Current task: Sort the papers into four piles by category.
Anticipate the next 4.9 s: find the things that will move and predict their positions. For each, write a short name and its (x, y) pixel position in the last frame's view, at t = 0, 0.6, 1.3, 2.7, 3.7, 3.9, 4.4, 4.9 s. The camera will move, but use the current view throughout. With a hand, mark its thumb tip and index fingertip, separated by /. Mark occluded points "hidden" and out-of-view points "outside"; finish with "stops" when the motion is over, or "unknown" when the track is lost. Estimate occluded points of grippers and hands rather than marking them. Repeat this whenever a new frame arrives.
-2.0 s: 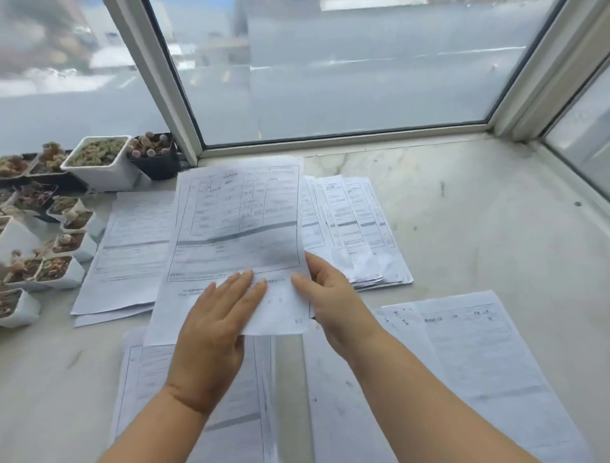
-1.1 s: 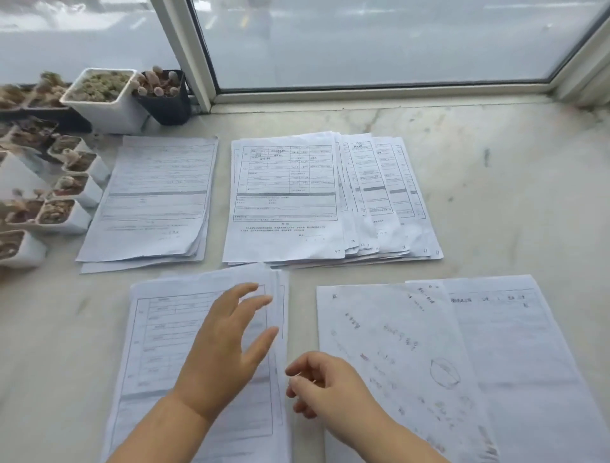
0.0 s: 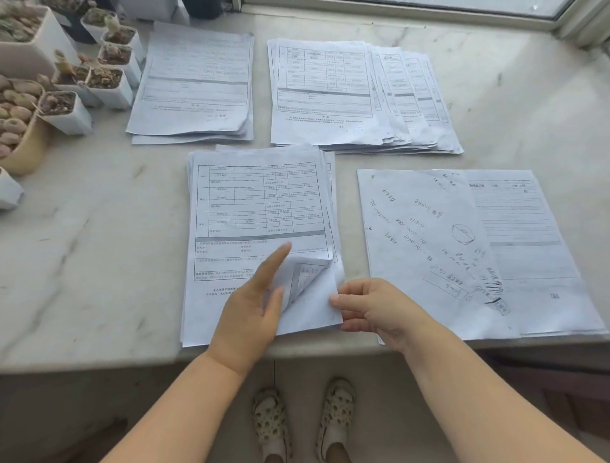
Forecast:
printed form set: (259, 243) (260, 240) (264, 242) (296, 121) (311, 94) stops
left hand: (284, 290)/(294, 250) (273, 288)/(279, 241) (282, 288)/(297, 280) (342, 141)/(332, 123) (307, 334)/(306, 295) (312, 327)/(309, 295) (286, 292)/(290, 265) (294, 299)/(294, 316)
right hand: (326, 300)/(326, 302) (326, 284)/(332, 293) (350, 244)/(337, 268) (395, 164)/(388, 160) (343, 289)/(343, 285) (338, 289)/(329, 278) (338, 304)/(330, 280) (333, 297)/(329, 280)

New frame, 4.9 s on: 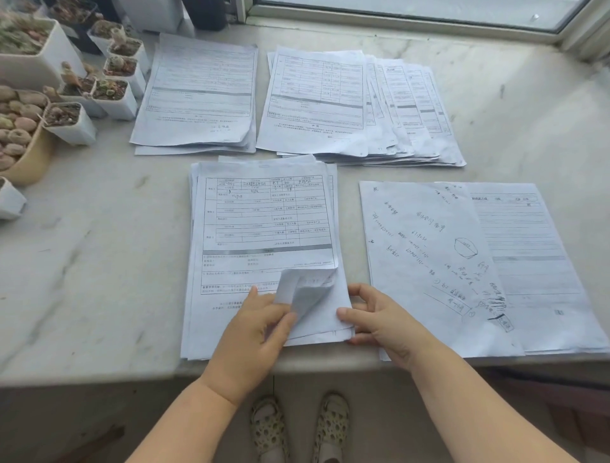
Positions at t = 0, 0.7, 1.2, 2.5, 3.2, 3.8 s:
printed form set: (267, 253) (270, 252) (268, 255) (368, 100) (420, 58) (278, 114)
signed printed form set: (198, 92) (198, 92) (198, 92) (194, 84) (199, 90) (198, 53)
left hand: (295, 315)/(294, 333) (291, 302)/(281, 322) (277, 300)/(290, 290) (201, 116)/(190, 60) (203, 147)/(202, 74) (194, 93)/(201, 91)
right hand: (334, 312)/(331, 294) (335, 321)/(347, 312) (340, 256)/(332, 290) (355, 122)/(351, 110) (401, 84)/(398, 79) (306, 120)/(300, 113)

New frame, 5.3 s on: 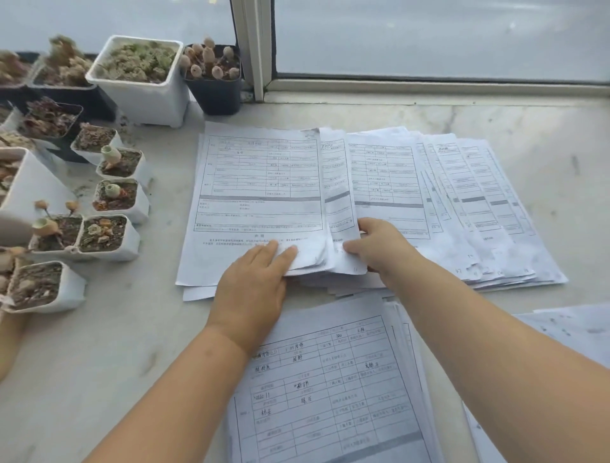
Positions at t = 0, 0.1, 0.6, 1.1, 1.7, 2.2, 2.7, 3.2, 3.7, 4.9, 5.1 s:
printed form set: (329, 387) (329, 387) (329, 387) (329, 387) (329, 387) (308, 396) (307, 387) (306, 399) (385, 337) (426, 140) (416, 139)
left hand: (276, 280)/(285, 260) (272, 282)/(285, 262) (301, 319)/(287, 285) outside outside outside outside outside outside (405, 255)/(416, 222) (407, 253)/(412, 228)
right hand: (349, 248)/(336, 232) (352, 244)/(339, 232) (416, 297)/(412, 302) outside outside outside outside outside outside (480, 211)/(482, 201) (471, 209)/(473, 198)

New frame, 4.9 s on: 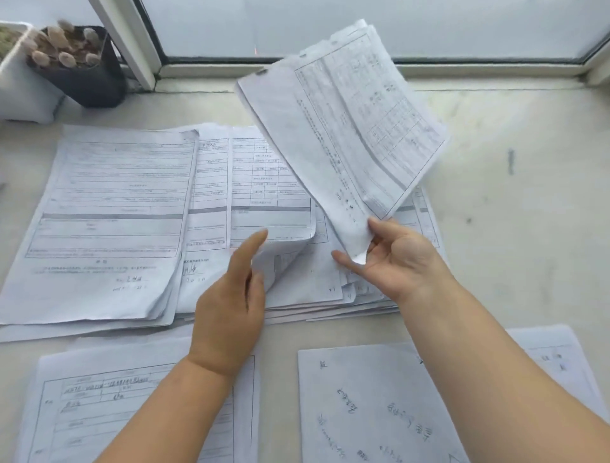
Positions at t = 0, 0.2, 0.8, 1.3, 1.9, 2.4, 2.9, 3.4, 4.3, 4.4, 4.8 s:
printed form set: (262, 200) (264, 204) (256, 225) (259, 216) (255, 221) (210, 211) (200, 163) (258, 210) (258, 216) stops
printed form set: (348, 134) (337, 133) (314, 140) (329, 136) (290, 130) (359, 107) (258, 202) (313, 235) (309, 222) stops
left hand: (255, 277)/(267, 240) (266, 272)/(270, 244) (295, 296)/(293, 279) (277, 269)/(258, 287) (293, 305)/(271, 234) (201, 259)/(219, 261) (196, 254)/(196, 221) (224, 298)/(249, 274) outside/(236, 437) outside outside
right hand: (362, 223)/(362, 212) (353, 220)/(353, 207) (338, 223)/(331, 205) (347, 219)/(345, 204) (322, 218)/(318, 196) (378, 200)/(380, 178) (312, 241)/(303, 239) (326, 261)/(313, 241) outside outside outside

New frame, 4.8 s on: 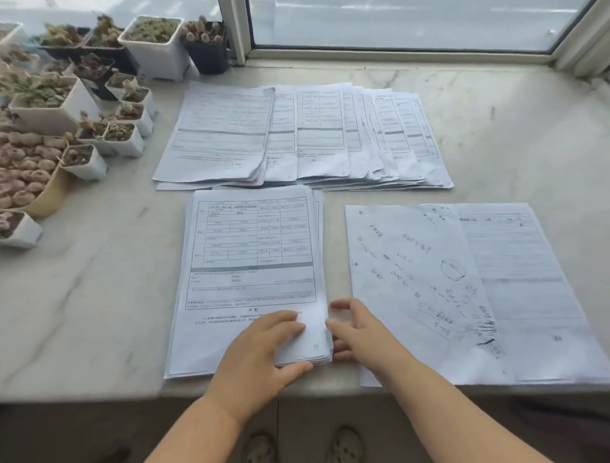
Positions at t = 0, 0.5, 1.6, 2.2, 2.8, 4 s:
printed form set: (250, 275) (245, 277) (245, 276) (245, 275) (334, 226) (528, 266)
paper with handwritten scribbles: (419, 284) (419, 284) (419, 284) (419, 284) (419, 284) (382, 291)
left hand: (313, 366)/(307, 327) (294, 355)/(299, 328) (291, 363)/(289, 317) (259, 313)/(276, 303) (274, 291)/(283, 262) (427, 367)/(431, 326)
right hand: (326, 322)/(327, 307) (307, 337)/(320, 297) (305, 325)/(310, 297) (313, 308)/(310, 307) (381, 293)/(373, 274) (587, 320)/(572, 304)

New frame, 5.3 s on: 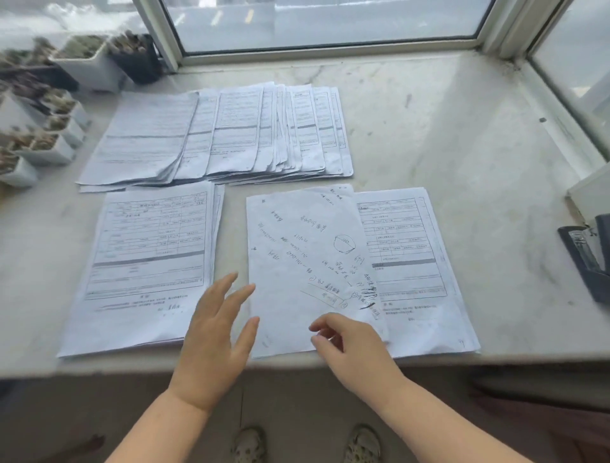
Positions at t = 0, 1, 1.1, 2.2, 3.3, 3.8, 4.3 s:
printed form set: (145, 264) (182, 264) (183, 263) (178, 262) (181, 262) (171, 219) (474, 193)
left hand: (258, 316)/(256, 286) (134, 330)/(164, 309) (129, 318)/(160, 313) (141, 337)/(152, 323) (125, 317)/(156, 312) (122, 313)/(134, 284) (402, 351)/(384, 320)
right hand: (314, 337)/(307, 334) (181, 313)/(192, 270) (181, 319)/(190, 274) (175, 304)/(191, 318) (186, 263)/(180, 300) (232, 292)/(220, 289) (513, 280)/(511, 262)

